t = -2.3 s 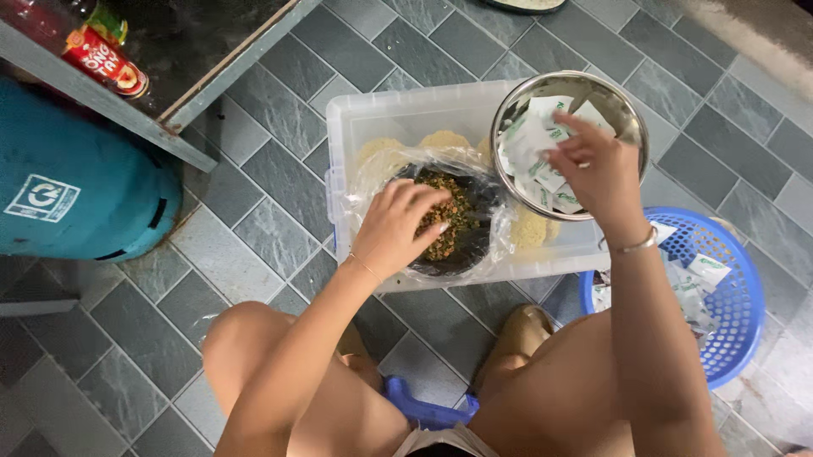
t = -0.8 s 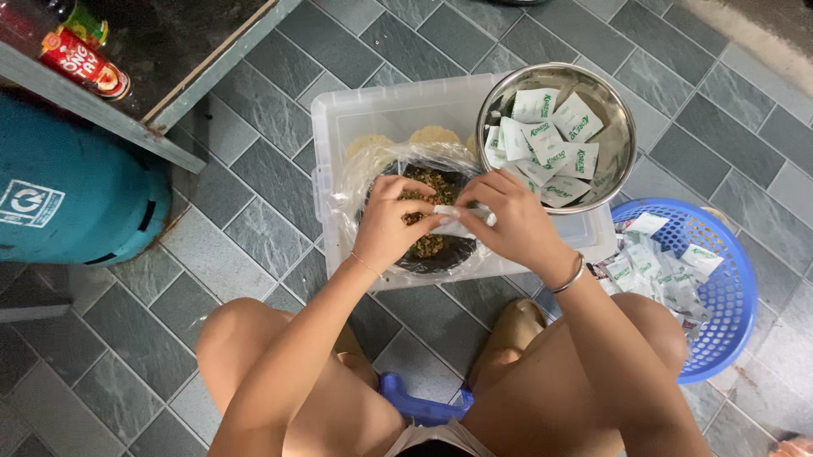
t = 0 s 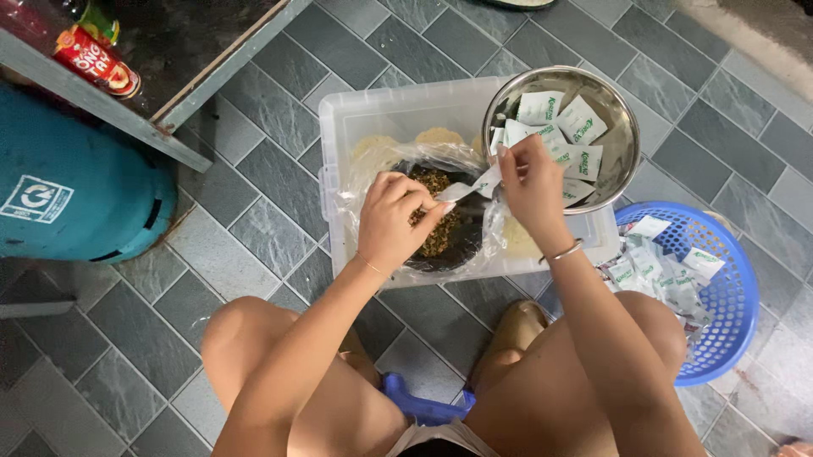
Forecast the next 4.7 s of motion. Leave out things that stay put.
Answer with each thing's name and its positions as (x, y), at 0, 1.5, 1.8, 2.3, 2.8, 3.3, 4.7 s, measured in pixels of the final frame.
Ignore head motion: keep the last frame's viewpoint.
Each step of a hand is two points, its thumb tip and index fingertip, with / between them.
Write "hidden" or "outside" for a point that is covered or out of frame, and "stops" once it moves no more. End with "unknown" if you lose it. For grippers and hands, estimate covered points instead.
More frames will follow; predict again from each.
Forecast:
white seasoning packet with green print: (457, 192) (435, 205) (438, 209) (444, 212) (754, 170) hidden hidden
left hand: (447, 211)/(428, 214) (430, 210)/(432, 193) (425, 207)/(429, 202) (433, 216)/(430, 193) (433, 229)/(430, 192) (439, 228)/(440, 212) (434, 259)/(414, 260)
right hand: (498, 150)/(509, 160) (453, 210)/(452, 203) (446, 216)/(445, 203) (455, 214)/(456, 206) (745, 172)/(744, 179) (708, 169)/(705, 178) (518, 162)/(525, 163)

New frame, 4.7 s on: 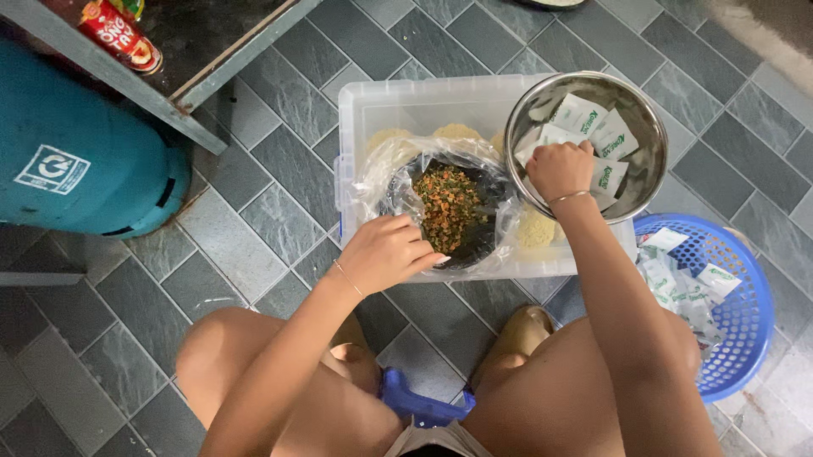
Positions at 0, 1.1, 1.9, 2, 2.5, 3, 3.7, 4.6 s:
white seasoning packet with green print: hidden (473, 241) (459, 202) (467, 199) (433, 213) (446, 197) (461, 199) hidden
left hand: (439, 260)/(419, 259) (459, 238)/(453, 234) (445, 198)/(428, 205) (446, 198)/(431, 204) (421, 199)/(414, 185) (429, 201)/(437, 182) (452, 212)/(450, 189) (458, 237)/(460, 225)
right hand: (532, 164)/(539, 166) (492, 240)/(493, 210) (523, 169)/(524, 179) (556, 160)/(545, 169) (462, 230)/(466, 198) (461, 206)/(463, 195) (465, 213)/(474, 205) (696, 260)/(703, 256)

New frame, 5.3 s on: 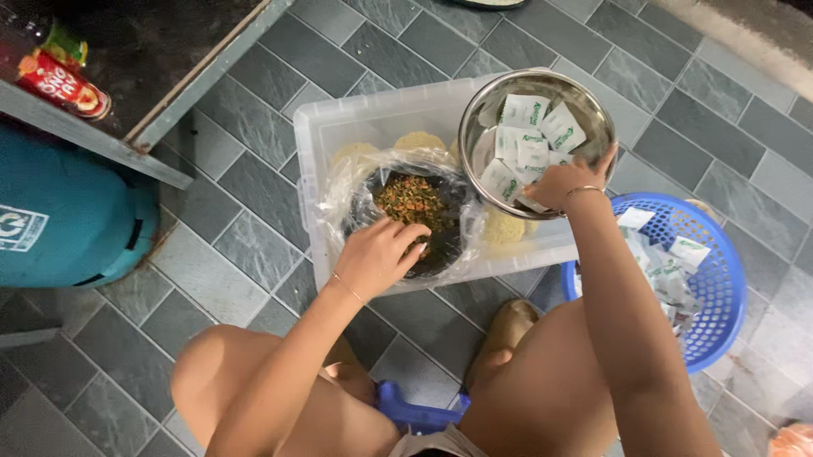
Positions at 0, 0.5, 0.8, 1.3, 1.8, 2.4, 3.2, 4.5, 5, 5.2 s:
white seasoning packet with green print: (559, 161) (544, 161) (535, 161) (419, 233) (416, 239) (418, 214) (417, 227) (412, 186) (430, 198) (459, 184)
left hand: (420, 246)/(423, 232) (414, 242)/(417, 232) (415, 245)/(416, 231) (421, 238)/(415, 224) (421, 251)/(414, 239) (428, 221)/(415, 227) (434, 231)/(425, 232) (364, 224)/(391, 195) (385, 232)/(388, 227) (389, 237)/(398, 227)
right hand: (525, 189)/(549, 192) (527, 184)/(550, 187) (544, 161)/(539, 152) (443, 212)/(433, 204) (416, 232)/(426, 226) (442, 173)/(454, 180) (557, 104)/(549, 124) (436, 188)/(449, 185) (456, 203)/(460, 197) (496, 189)/(496, 179)

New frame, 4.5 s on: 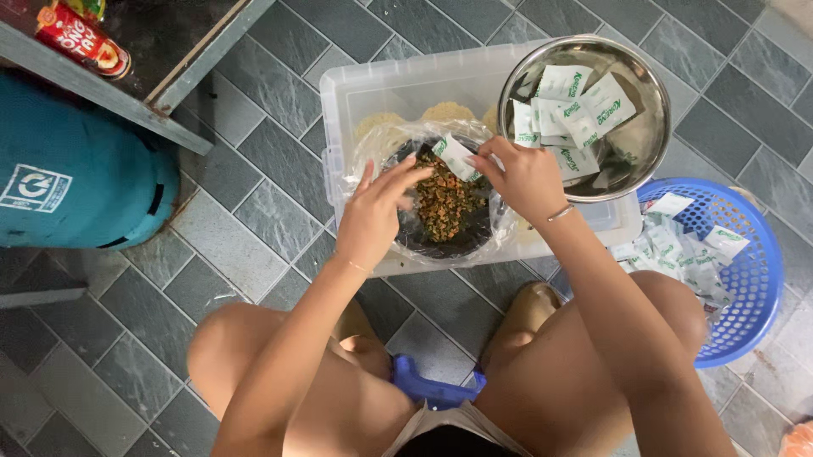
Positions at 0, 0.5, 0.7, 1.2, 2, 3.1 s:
white seasoning packet with green print: (457, 157) (477, 171) (509, 157) (720, 197) hidden hidden
white seasoning packet with green print: (606, 104) (606, 104) (606, 104) (606, 104) (606, 104) (541, 120)
left hand: (395, 197)/(426, 167) (418, 207)/(422, 202) (421, 212)/(432, 202) (409, 207)/(420, 200) (446, 217)/(464, 206) (447, 215)/(461, 205)
right hand: (471, 162)/(485, 159) (492, 179)/(496, 172) (537, 165)/(536, 154) (726, 194)/(734, 208) (596, 128)/(608, 109) (531, 136)/(567, 118)

